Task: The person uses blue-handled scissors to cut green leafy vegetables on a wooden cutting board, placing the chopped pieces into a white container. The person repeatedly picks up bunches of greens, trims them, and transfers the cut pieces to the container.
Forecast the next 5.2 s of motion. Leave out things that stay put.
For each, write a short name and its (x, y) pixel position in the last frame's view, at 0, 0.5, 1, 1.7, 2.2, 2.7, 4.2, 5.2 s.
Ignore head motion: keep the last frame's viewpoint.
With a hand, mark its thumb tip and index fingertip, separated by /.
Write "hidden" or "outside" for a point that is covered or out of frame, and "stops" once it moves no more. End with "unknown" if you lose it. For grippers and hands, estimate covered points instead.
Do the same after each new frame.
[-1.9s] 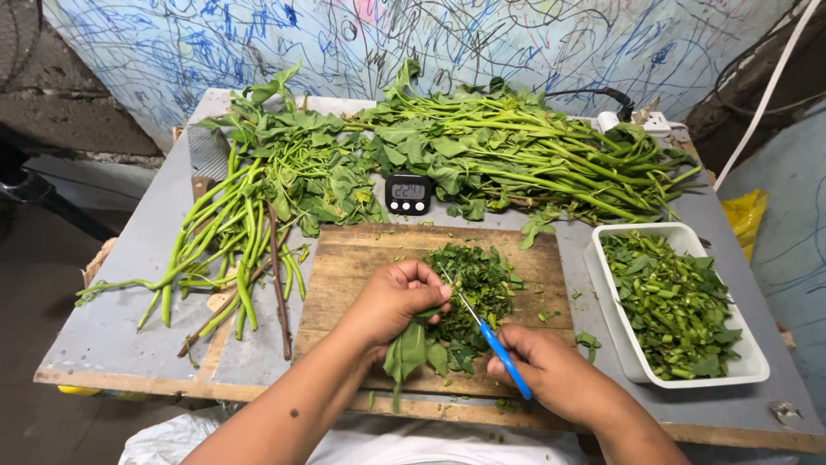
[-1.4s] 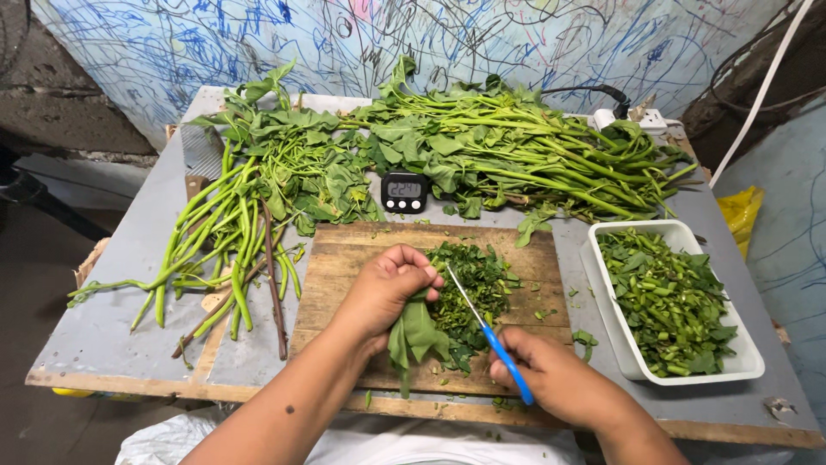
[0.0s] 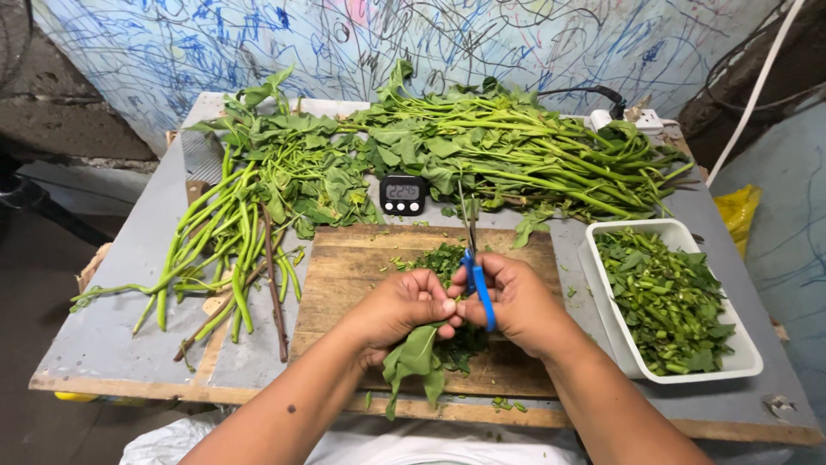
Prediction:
blue-handled scissors: (472, 262) (486, 252) (484, 319) (483, 326) (485, 321) (476, 322) stops
small bunch of green leaves: (418, 349) (418, 334) (406, 313) (408, 313) (416, 322) (418, 321) (422, 298) (429, 297)
left hand: (450, 301)/(442, 300) (444, 308)/(441, 295) (422, 274)/(414, 266) (421, 272)/(413, 263) (433, 285)/(425, 275) (440, 288)/(428, 281) (436, 270)/(429, 262) (443, 279)/(429, 265)
right hand: (457, 310)/(458, 279) (460, 295)/(466, 274) (482, 358)/(494, 341) (480, 360)/(493, 357) (480, 355)/(500, 361) (472, 356)/(495, 360) (474, 358)/(490, 359) (471, 351)/(487, 355)

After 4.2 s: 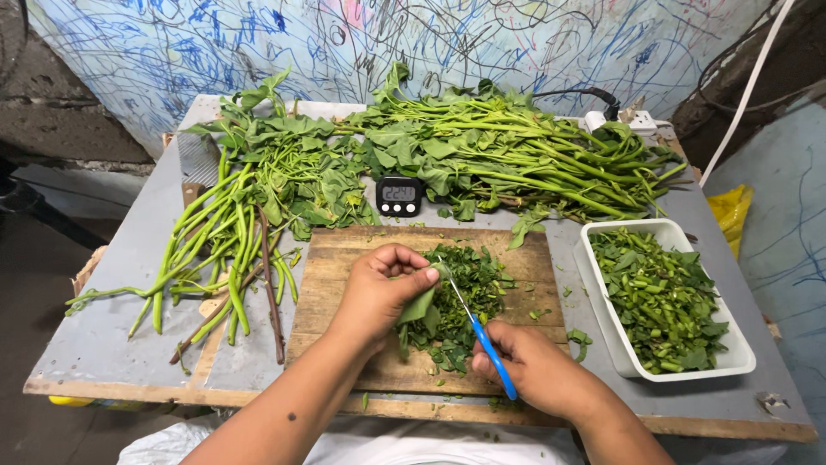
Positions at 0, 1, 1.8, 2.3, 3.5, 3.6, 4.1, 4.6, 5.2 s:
blue-handled scissors: (478, 327) (474, 323) (475, 320) (490, 308) (476, 320) (481, 320) (478, 320) (486, 315) (481, 313)
small bunch of green leaves: (419, 302) (426, 302) (430, 300) (411, 294) (418, 289) (419, 290) (429, 291) (415, 279) (424, 282)
left hand: (433, 274)/(426, 266) (440, 283)/(427, 270) (443, 279)/(429, 268) (412, 254)/(417, 246) (441, 283)/(433, 278) (438, 280)/(429, 274) (441, 279)/(431, 268) (417, 257)/(412, 249) (429, 270)/(421, 262)
right hand: (472, 362)/(487, 363) (468, 355)/(484, 359) (469, 353)/(483, 355) (484, 339)/(496, 351) (471, 352)/(495, 357) (474, 351)/(494, 359) (472, 353)/(486, 356) (476, 346)/(489, 350) (477, 345)/(494, 350)

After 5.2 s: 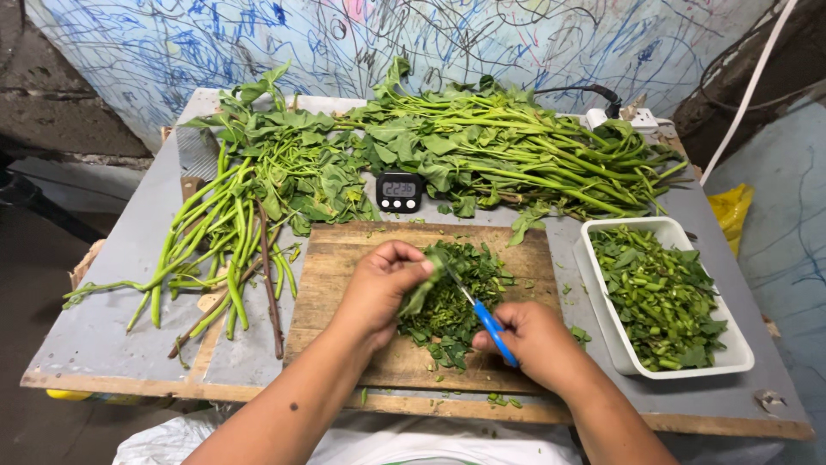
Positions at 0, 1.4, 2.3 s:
left hand: (428, 267)/(420, 259) (443, 278)/(434, 258) (419, 255)/(413, 251)
right hand: (475, 342)/(492, 348) (476, 335)/(494, 345) (473, 362)/(496, 347)

